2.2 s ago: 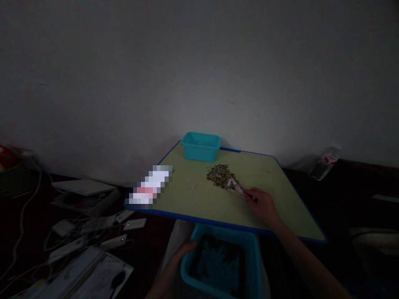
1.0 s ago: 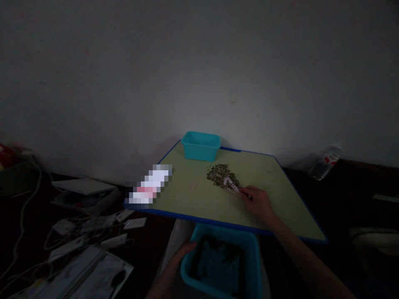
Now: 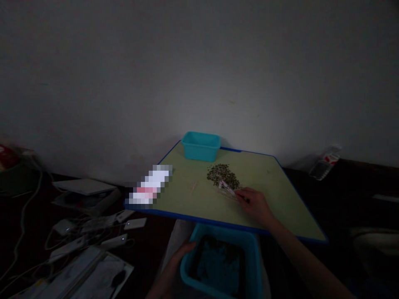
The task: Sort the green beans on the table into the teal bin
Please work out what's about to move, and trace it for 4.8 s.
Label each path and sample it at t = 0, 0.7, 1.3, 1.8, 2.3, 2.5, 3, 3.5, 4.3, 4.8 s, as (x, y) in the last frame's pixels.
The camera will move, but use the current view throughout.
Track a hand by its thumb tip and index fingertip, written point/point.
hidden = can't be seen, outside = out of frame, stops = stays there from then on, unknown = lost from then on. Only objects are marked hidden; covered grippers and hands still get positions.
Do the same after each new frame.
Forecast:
clear plastic scraper with pink and white print: (226, 189) (263, 206) (255, 203) (231, 198) (210, 191) (204, 189) (210, 189) (207, 202) (227, 173) (233, 176)
left hand: (199, 240)/(211, 238) (199, 241)/(211, 237) (199, 239)/(209, 233) (198, 239)/(209, 232) (196, 240)/(205, 232) (194, 239)/(206, 232) (193, 238)/(203, 233) (191, 237)/(197, 228) (192, 238)/(198, 229) (195, 239)/(202, 235)
right hand: (239, 195)/(233, 194) (287, 219)/(273, 210) (274, 203)/(264, 205) (250, 196)/(237, 199) (225, 189)/(218, 193) (219, 186)/(213, 190) (225, 186)/(218, 187) (226, 209)/(216, 209) (239, 175)/(236, 177) (244, 181)/(241, 181)

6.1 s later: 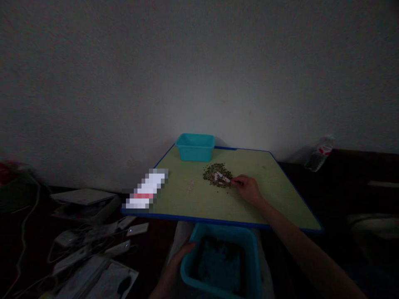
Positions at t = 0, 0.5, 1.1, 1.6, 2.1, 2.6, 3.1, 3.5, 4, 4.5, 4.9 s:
clear plastic scraper with pink and white print: (222, 179) (221, 179) (224, 180) (231, 181) (233, 182) (235, 185) (233, 183) (235, 185) (232, 184) (231, 183) (227, 182)
left hand: (197, 241)/(209, 238) (196, 240)/(207, 235) stops
right hand: (233, 182)/(230, 183) (233, 183)/(230, 183) (235, 183)/(231, 184) (243, 184)/(240, 186) (244, 185)/(241, 186) (247, 187)/(243, 189) (246, 186)/(241, 187) (247, 188)/(243, 190) (245, 187)/(240, 190) (244, 187)/(240, 189) (239, 186)/(235, 186)

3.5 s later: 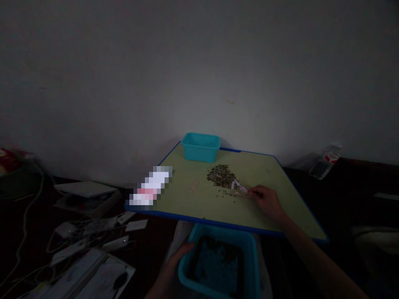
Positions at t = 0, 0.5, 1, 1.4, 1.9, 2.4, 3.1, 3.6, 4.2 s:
clear plastic scraper with pink and white print: (239, 188) (237, 187) (235, 185) (231, 185) (225, 191) (236, 194) (229, 208) (226, 210) (214, 206)
teal bin containing green beans: (219, 262) (220, 262) (220, 263) (219, 262) (218, 261) (218, 260) (214, 260) (215, 260) (208, 258)
left hand: (196, 240)/(206, 237) (196, 240)/(206, 237) (196, 240)/(205, 236) (196, 240)/(206, 237) (194, 239)/(204, 237) (194, 238)/(203, 235) (191, 238)/(198, 231) (192, 240)/(201, 231) (186, 237)/(196, 233)
right hand: (252, 192)/(247, 194) (249, 191)/(245, 193) (248, 191)/(244, 192) (244, 189)/(239, 189) (237, 194)/(233, 195) (249, 200)/(244, 202) (243, 213)/(239, 215) (241, 217)/(237, 221) (228, 211)/(223, 214)

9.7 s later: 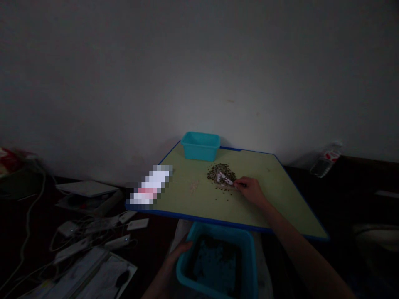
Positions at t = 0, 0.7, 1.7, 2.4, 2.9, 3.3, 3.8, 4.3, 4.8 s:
clear plastic scraper with pink and white print: (224, 180) (223, 184) (223, 185) (236, 191) (242, 189) (240, 189) (239, 189) (229, 187) (229, 184)
right hand: (236, 184)/(233, 185) (235, 186)/(231, 188) (235, 187)/(232, 189) (250, 197)/(247, 199) (255, 196)/(251, 197) (253, 196)/(250, 198) (252, 196)/(248, 197) (242, 190)/(238, 192) (242, 185)/(237, 188)

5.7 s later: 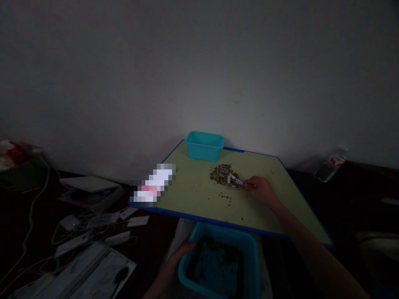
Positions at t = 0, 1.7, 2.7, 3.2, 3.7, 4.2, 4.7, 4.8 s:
clear plastic scraper with pink and white print: (235, 181) (238, 208) (222, 203) (219, 208) (216, 205) (221, 191) (213, 206) (212, 207)
teal bin containing green beans: (220, 261) (225, 263) (213, 258) (214, 259) (209, 257) stops
left hand: (196, 240)/(206, 234) (201, 241)/(212, 237) (193, 236)/(200, 229) (192, 237)/(199, 230) (189, 236)/(196, 228) stops
right hand: (247, 184)/(242, 185) (252, 215)/(248, 217) (236, 206)/(231, 209) (234, 215)/(229, 218) (232, 211)/(226, 214) (233, 198)/(229, 199) (227, 209)/(222, 212) (227, 211)/(222, 214)

